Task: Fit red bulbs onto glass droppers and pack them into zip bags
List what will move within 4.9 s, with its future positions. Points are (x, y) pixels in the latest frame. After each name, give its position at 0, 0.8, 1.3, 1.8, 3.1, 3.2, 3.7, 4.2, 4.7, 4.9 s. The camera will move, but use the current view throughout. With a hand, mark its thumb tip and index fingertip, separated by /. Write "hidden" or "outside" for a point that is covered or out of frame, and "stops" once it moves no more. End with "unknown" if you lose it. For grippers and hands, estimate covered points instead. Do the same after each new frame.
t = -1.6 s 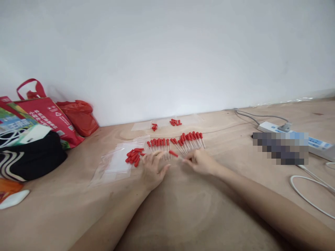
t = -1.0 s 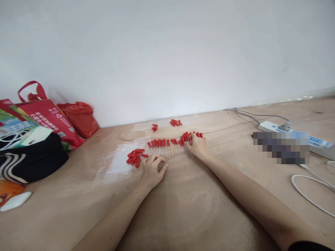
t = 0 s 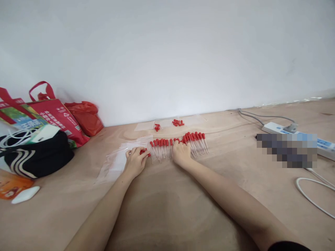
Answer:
red rubber bulb: (147, 155) (176, 165) (175, 167) (177, 172) (184, 140) (184, 140) hidden hidden hidden hidden
red rubber bulb: hidden hidden hidden hidden hidden hidden hidden hidden (167, 153) (176, 165)
glass dropper tube: hidden hidden hidden hidden hidden hidden hidden hidden (192, 152) (195, 159)
left hand: (147, 155)/(150, 153) (178, 170)/(175, 170) (177, 169)/(181, 165) (179, 173)/(181, 173) (174, 169)/(170, 173) (174, 169)/(170, 172) (173, 168)/(171, 168) (140, 149)/(140, 148) (163, 154)/(167, 152) (175, 166)/(179, 166)
right hand: (177, 150)/(176, 147) (194, 167)/(190, 165) (191, 168)/(186, 167) (193, 170)/(188, 172) (184, 144)/(185, 142) (184, 144)/(185, 142) (170, 147)/(171, 148) (171, 145)/(174, 149) (199, 157)/(189, 152) (204, 162)/(194, 157)

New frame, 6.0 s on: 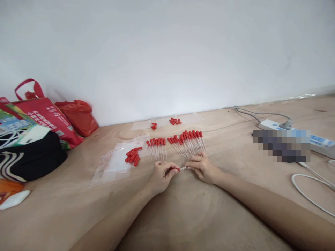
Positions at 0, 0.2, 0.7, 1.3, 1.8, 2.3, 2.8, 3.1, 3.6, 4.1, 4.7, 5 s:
red rubber bulb: (176, 169) (175, 169) (175, 175) (178, 144) (182, 137) hidden hidden hidden hidden hidden hidden hidden
glass dropper tube: (186, 167) (186, 167) (184, 173) (185, 150) hidden hidden hidden hidden hidden hidden hidden hidden
red rubber bulb: hidden hidden hidden hidden hidden hidden hidden hidden (138, 150) (146, 142) (171, 158) (171, 160)
glass dropper tube: hidden hidden hidden hidden hidden hidden hidden hidden (174, 147) (189, 151) (183, 158) (184, 160)
left hand: (177, 169)/(179, 171) (177, 169)/(179, 172) (179, 175)/(180, 176) (165, 159)/(162, 159) (159, 157)/(155, 157) (155, 155)/(152, 154) (139, 146)/(137, 146) (137, 149)/(136, 147) (136, 150)/(137, 149) (146, 145)/(149, 142) (170, 159)/(175, 157) (172, 161)/(175, 162)
right hand: (189, 167)/(183, 168) (190, 167)/(186, 169) (187, 173)/(186, 177) (186, 153)/(181, 150) (182, 143)/(182, 138) (165, 148)/(167, 145) (169, 148)/(169, 149) (168, 150)/(167, 151) (176, 150)/(177, 149) (194, 154)/(189, 155) (186, 159)/(184, 161) (186, 161)/(183, 163)

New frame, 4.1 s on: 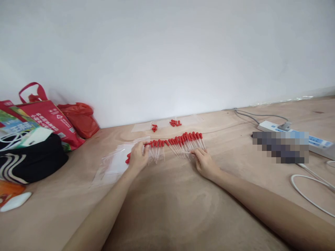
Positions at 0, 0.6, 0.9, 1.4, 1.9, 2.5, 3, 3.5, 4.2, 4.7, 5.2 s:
red rubber bulb: (147, 144) (172, 159) (172, 162) (173, 165) (174, 168) (180, 141) hidden hidden hidden hidden hidden
glass dropper tube: (189, 153) (184, 159) (184, 162) (183, 165) (183, 168) hidden hidden hidden hidden hidden hidden
glass dropper tube: hidden hidden hidden hidden hidden hidden hidden hidden (169, 151) (189, 154) (189, 155)
left hand: (147, 146)/(150, 144) (171, 161)/(176, 159) (173, 162)/(175, 163) (175, 166)/(176, 167) (176, 168)/(177, 170) (146, 149)/(143, 142) (136, 151)/(134, 152) (136, 151)/(133, 153) (136, 156)/(133, 158) (148, 151)/(148, 152) (141, 152)/(140, 154)
right hand: (194, 156)/(190, 156) (187, 160)/(185, 162) (187, 162)/(184, 164) (187, 165)/(185, 166) (184, 167)/(184, 171) (180, 144)/(179, 141) (167, 147)/(167, 145) (165, 150)/(167, 149) (171, 151)/(173, 151) (196, 157)/(189, 155) (193, 157)/(190, 158)

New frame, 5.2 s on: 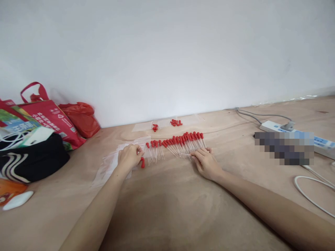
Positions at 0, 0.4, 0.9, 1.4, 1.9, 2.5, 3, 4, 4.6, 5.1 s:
red rubber bulb: hidden hidden (170, 158) (171, 157) (172, 159) (172, 159) (174, 165) (175, 169) (197, 136) (200, 135)
glass dropper tube: (189, 155) (189, 156) (185, 158) (185, 157) (184, 158) (184, 158) (184, 163) (183, 168) hidden hidden
left hand: (142, 152)/(140, 154) (142, 155)/(141, 156) (171, 159)/(170, 156) (172, 161)/(167, 161) (173, 163)/(176, 158) (173, 162)/(176, 159) (176, 165)/(178, 166) (176, 168)/(178, 169) (160, 156)/(157, 152) (157, 149)/(154, 151)
right hand: (194, 158)/(191, 158) (193, 158)/(191, 160) (189, 158)/(188, 160) (189, 158)/(188, 160) (189, 159)/(187, 161) (190, 159)/(186, 160) (191, 162)/(185, 163) (185, 168)/(186, 172) (197, 139)/(196, 138) (195, 142)/(195, 139)

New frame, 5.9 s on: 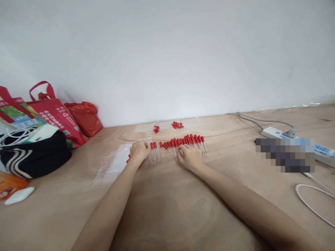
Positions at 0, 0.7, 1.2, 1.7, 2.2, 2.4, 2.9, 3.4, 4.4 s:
red rubber bulb: hidden hidden hidden hidden hidden hidden (143, 154) (171, 163) (174, 167)
glass dropper tube: hidden (163, 155) (161, 155) (180, 156) (190, 159) (189, 161) (184, 164) (183, 161) (185, 166)
pile of red bulbs: (129, 160) (129, 160) (136, 161) (148, 158) (147, 159) (145, 159) stops
left hand: (149, 146)/(148, 147) (154, 146)/(154, 143) (140, 157)/(140, 153) (154, 156)/(156, 152) (145, 155)/(143, 149) (145, 157)/(144, 153) (146, 155)/(146, 151) (171, 164)/(175, 163) (176, 167)/(177, 169)
right hand: (179, 151)/(179, 149) (166, 155)/(168, 157) (166, 156)/(168, 156) (183, 159)/(185, 162) (195, 162)/(198, 166) (193, 165)/(197, 168) (187, 167)/(191, 165) (189, 161)/(190, 163) (188, 165)/(189, 169)

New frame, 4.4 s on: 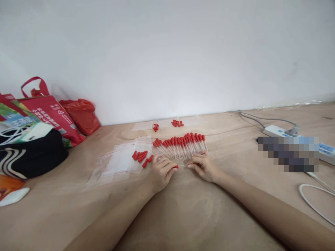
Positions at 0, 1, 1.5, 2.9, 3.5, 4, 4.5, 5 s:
red rubber bulb: (174, 167) (174, 168) (175, 168) (174, 169) (173, 168) (179, 146) (187, 139) hidden
glass dropper tube: (185, 165) (184, 168) (184, 168) (183, 168) (182, 168) (186, 151) hidden hidden
left hand: (176, 167)/(177, 169) (175, 167)/(177, 170) (177, 168)/(177, 170) (175, 169)/(176, 173) (176, 168)/(176, 170) (160, 155)/(159, 149) (155, 159)/(149, 158) (149, 155)/(147, 158)
right hand: (189, 165)/(190, 169) (189, 167)/(189, 171) (188, 167)/(189, 170) (186, 169)/(186, 170) (183, 166)/(184, 170) (184, 152)/(187, 156) (186, 141)/(187, 140) (155, 157)/(158, 155)

